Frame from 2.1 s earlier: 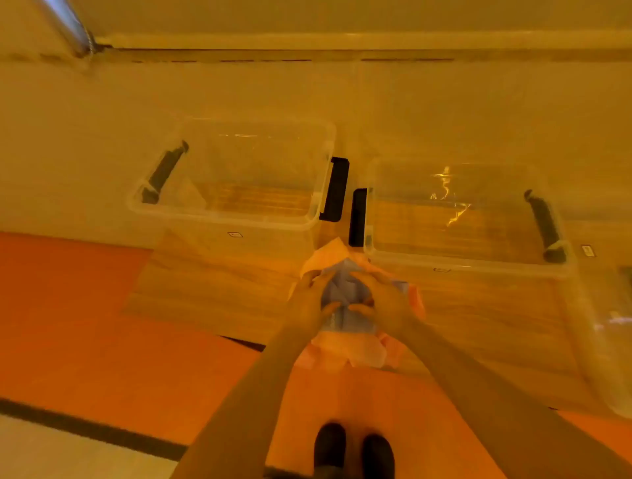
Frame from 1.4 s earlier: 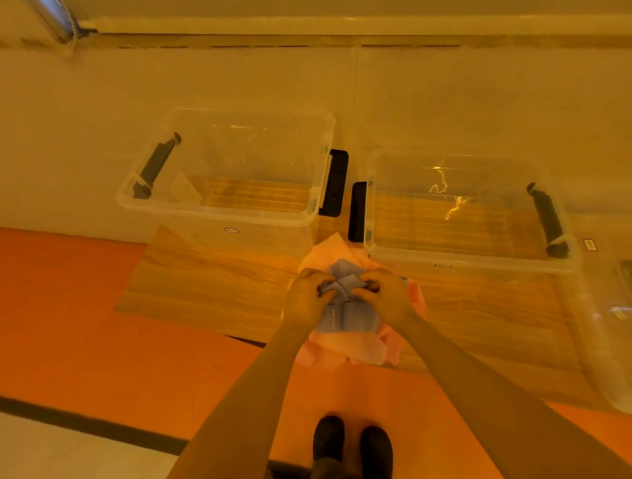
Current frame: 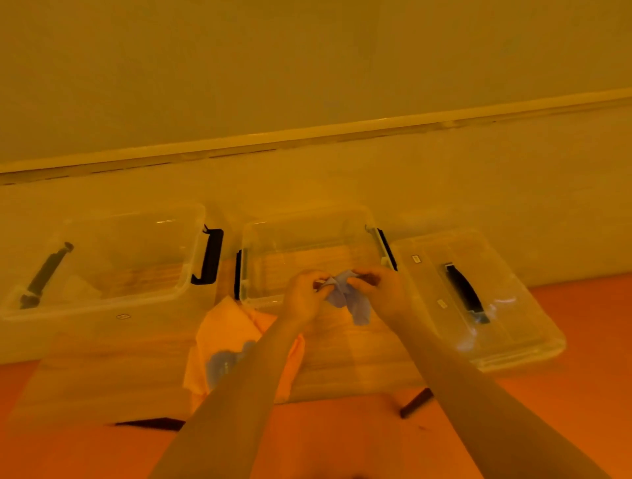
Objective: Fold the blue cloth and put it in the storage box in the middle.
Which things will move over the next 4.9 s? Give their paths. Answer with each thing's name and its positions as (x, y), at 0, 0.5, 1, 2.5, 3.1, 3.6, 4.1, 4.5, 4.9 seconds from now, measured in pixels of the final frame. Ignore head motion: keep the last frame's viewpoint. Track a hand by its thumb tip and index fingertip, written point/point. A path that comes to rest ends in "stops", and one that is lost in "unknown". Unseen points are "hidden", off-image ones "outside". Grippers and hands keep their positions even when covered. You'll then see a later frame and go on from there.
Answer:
blue cloth band: (349, 295) (396, 311) (388, 329) (379, 335) stops
blue cloth band: (227, 363) (227, 363) (227, 363) (239, 363) (251, 352) (342, 324) (372, 320) (365, 321) (367, 323)
left hand: (328, 287)/(329, 281) (378, 298)/(378, 298) (371, 314)/(372, 309) (224, 374)/(215, 351) (243, 353)/(241, 340) (329, 318)/(326, 302) (351, 321)/(349, 310) (339, 332)/(338, 321) (340, 335)/(336, 326)
right hand: (355, 280)/(355, 271) (400, 293)/(405, 279) (393, 312)/(397, 299) (253, 372)/(254, 351) (256, 355)/(259, 338) (345, 317)/(349, 300) (385, 320)/(388, 307) (388, 320)/(391, 307) (397, 320)/(396, 306)

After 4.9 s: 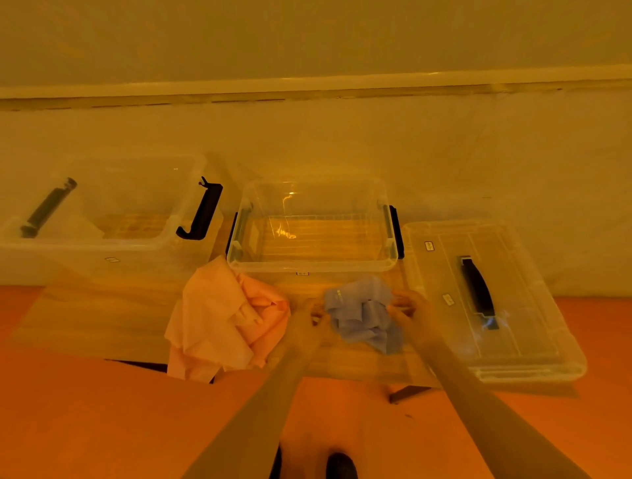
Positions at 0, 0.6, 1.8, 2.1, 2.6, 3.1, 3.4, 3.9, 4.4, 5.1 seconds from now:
blue cloth band: (358, 307) (364, 310) (363, 317) (346, 300) (292, 244) (256, 185) (235, 144) (183, 148) (190, 120) (167, 121)
left hand: (327, 316)/(325, 305) (344, 347)/(348, 334) (335, 309)/(333, 294) (326, 268)/(324, 250) (287, 186)/(289, 169) (257, 120)/(261, 107) (233, 74)/(238, 67) (190, 48)/(192, 33) (190, 30)/(195, 20) (174, 23)/(180, 11)
right hand: (392, 310)/(395, 295) (373, 342)/(371, 338) (363, 308)/(359, 296) (356, 269)/(352, 250) (316, 191)/(316, 173) (283, 127)/(285, 116) (261, 82)/(259, 73) (222, 51)/(211, 36) (223, 30)/(217, 19) (206, 24)/(191, 7)

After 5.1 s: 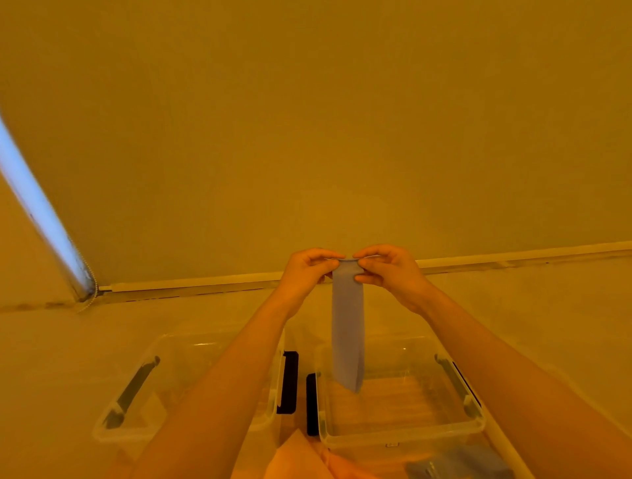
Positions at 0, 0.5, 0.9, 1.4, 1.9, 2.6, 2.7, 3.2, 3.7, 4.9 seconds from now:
blue cloth band: (348, 324) (344, 324) (338, 323) (344, 322) (336, 319) (342, 321) (347, 319) (348, 319) (349, 309) (364, 318)
left hand: (336, 262)/(343, 257) (331, 263)/(338, 260) (331, 264)/(335, 257) (328, 261)/(331, 258) (331, 265)/(337, 258) (339, 263)/(338, 262) (339, 262)/(338, 260) (340, 256)/(345, 250) (340, 259)/(340, 256) (350, 259)/(350, 252)
right hand: (359, 262)/(354, 256) (352, 264)/(345, 260) (344, 273)/(345, 263) (345, 268)/(344, 259) (346, 262)/(343, 259) (346, 264)/(345, 251) (348, 262)/(348, 254) (353, 255)/(350, 250) (357, 258)/(358, 249) (362, 261)/(360, 254)

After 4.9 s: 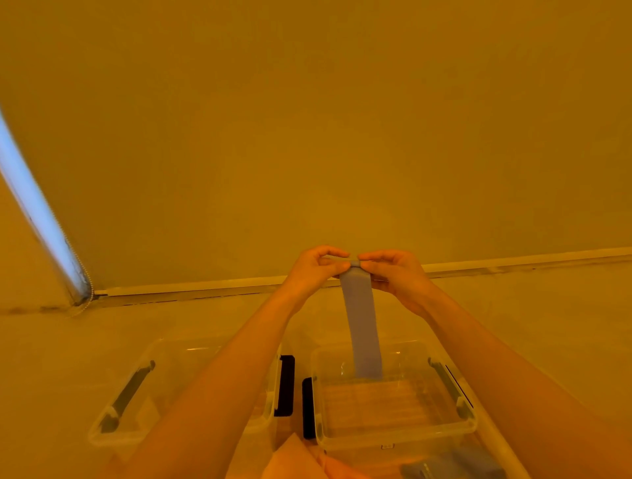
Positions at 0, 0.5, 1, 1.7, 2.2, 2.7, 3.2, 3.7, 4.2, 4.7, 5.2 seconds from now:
blue cloth band: (361, 318) (353, 313) (352, 309) (360, 308) (354, 305) (351, 301) (349, 299) (349, 296) (353, 294) (355, 292) (366, 295)
left hand: (348, 261)/(348, 255) (350, 262)/(350, 253) (350, 262)/(349, 257) (353, 259)/(353, 253) (352, 260)/(353, 254) (351, 261)/(352, 257) (348, 260)/(349, 257) (347, 267)/(344, 261) (348, 267)/(349, 262) (348, 263)/(352, 267) (356, 269)/(353, 270)

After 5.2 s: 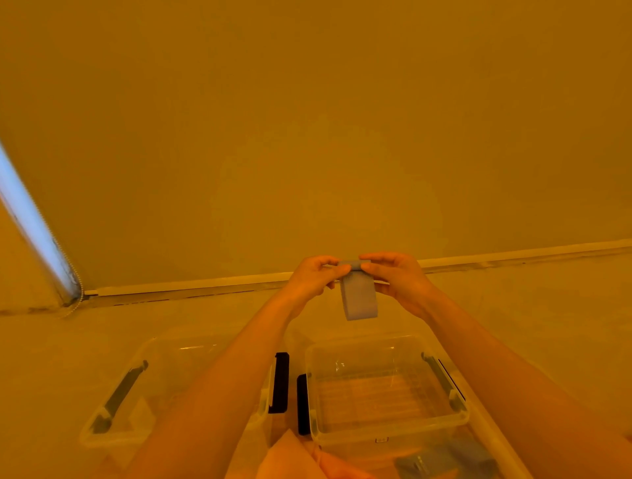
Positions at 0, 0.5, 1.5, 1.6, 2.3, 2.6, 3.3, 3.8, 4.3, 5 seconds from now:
blue cloth band: (358, 290) (355, 289) (355, 280) (358, 277) (354, 280) (358, 295) (364, 356) (363, 375) (362, 373) (366, 376)
left hand: (348, 264)/(345, 266) (351, 276)/(345, 268) (340, 258)/(346, 256) (344, 261)/(347, 256) (344, 268)/(347, 272) (351, 286)/(352, 285) (355, 358)/(354, 356) (357, 372)/(354, 373) (355, 382)/(355, 377) (380, 391)/(378, 380)
right hand: (359, 265)/(359, 257) (358, 268)/(358, 259) (358, 266)/(356, 262) (361, 265)/(362, 263) (361, 279)/(360, 268) (367, 295)/(368, 286) (370, 356)/(372, 352) (370, 374)/(372, 373) (370, 371)/(374, 371) (424, 407)/(425, 398)

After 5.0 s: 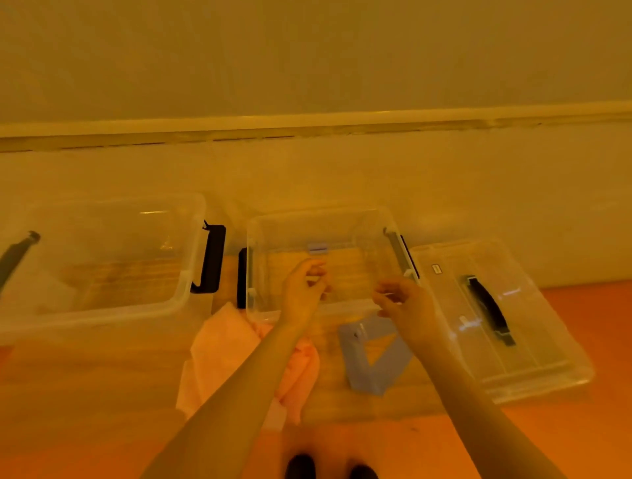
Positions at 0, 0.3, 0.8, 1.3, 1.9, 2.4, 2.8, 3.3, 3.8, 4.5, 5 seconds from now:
blue cloth band: (373, 354) (373, 354) (395, 352) (400, 352) (395, 252) (365, 230) (361, 219) (347, 237) (384, 213) (368, 202) (358, 204)
left hand: (327, 275)/(326, 263) (338, 350)/(336, 337) (357, 395)/(349, 374) (357, 340)/(355, 322) (353, 173)/(355, 155) (331, 119)/(331, 97) (326, 116)/(320, 82) (328, 113)/(329, 99) (322, 104)/(319, 101) (320, 95)/(327, 86) (311, 94)/(318, 86)
right hand: (373, 293)/(376, 284) (378, 360)/(386, 372) (373, 393)/(374, 382) (382, 330)/(381, 321) (383, 175)/(384, 161) (366, 124)/(366, 112) (364, 121)/(366, 90) (358, 129)/(360, 112) (361, 112)/(369, 96) (369, 101)/(362, 92) (363, 96)/(360, 85)

